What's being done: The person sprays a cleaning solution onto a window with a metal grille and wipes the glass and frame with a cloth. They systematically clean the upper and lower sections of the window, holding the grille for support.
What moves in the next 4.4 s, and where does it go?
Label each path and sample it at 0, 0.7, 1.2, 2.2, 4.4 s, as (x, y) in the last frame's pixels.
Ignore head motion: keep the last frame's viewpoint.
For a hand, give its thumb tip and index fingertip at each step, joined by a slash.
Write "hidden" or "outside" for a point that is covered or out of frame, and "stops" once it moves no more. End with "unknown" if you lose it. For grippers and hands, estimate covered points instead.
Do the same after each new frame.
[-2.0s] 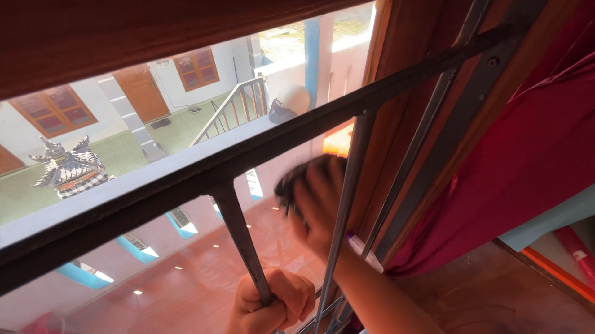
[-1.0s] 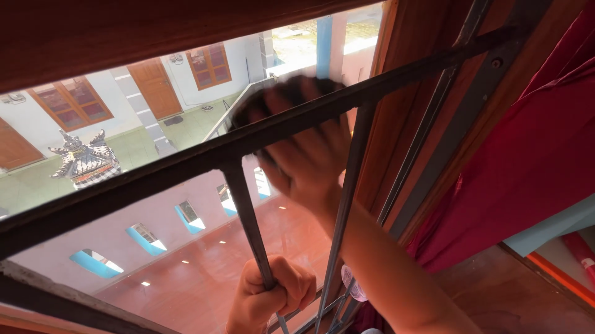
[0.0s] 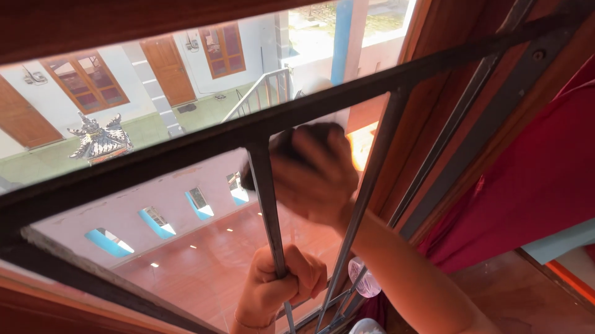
dark wiping cloth: (296, 153) (291, 81) (292, 89) (282, 110) (314, 198)
right hand: (266, 185)/(263, 179) (263, 128)/(251, 115) (241, 133)/(244, 127) (252, 137)/(251, 141) (295, 220)/(287, 205)

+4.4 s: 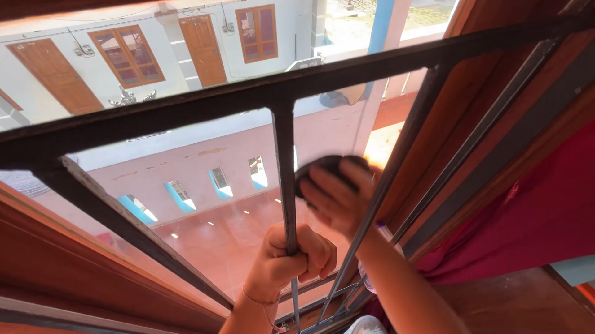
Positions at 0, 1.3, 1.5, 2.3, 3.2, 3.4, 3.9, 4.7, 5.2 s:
dark wiping cloth: (332, 178) (362, 70) (340, 165) (369, 110) (340, 113) (328, 124) (361, 51) (404, 49) (406, 51)
left hand: (315, 265)/(315, 265) (311, 265)/(309, 264) (311, 259)/(314, 261) (340, 252)/(304, 237) (381, 141)/(398, 113) (394, 153)/(376, 111) (415, 81)/(410, 38) (434, 67)/(465, 43) (430, 73)/(460, 53)
right hand: (311, 197)/(304, 182) (324, 101)/(350, 60) (312, 176)/(330, 154) (393, 135)/(375, 89) (394, 167)/(403, 117) (442, 191)/(430, 177) (479, 141)/(443, 151) (483, 146)/(449, 156) (482, 144)/(449, 156)

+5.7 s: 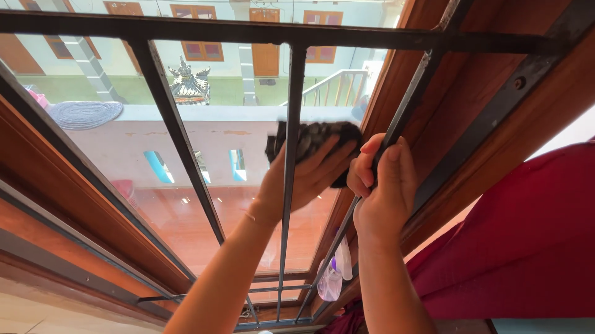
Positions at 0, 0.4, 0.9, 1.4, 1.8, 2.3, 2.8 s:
dark wiping cloth: (314, 150) (325, 67) (334, 54) (308, 155) (331, 45) (296, 158) (295, 114)
left hand: (330, 162)/(354, 152) (351, 90)/(379, 74) (367, 81)/(386, 68) (327, 169)/(349, 154) (350, 85)/(376, 63) (319, 169)/(335, 153) (321, 127)/(342, 103)

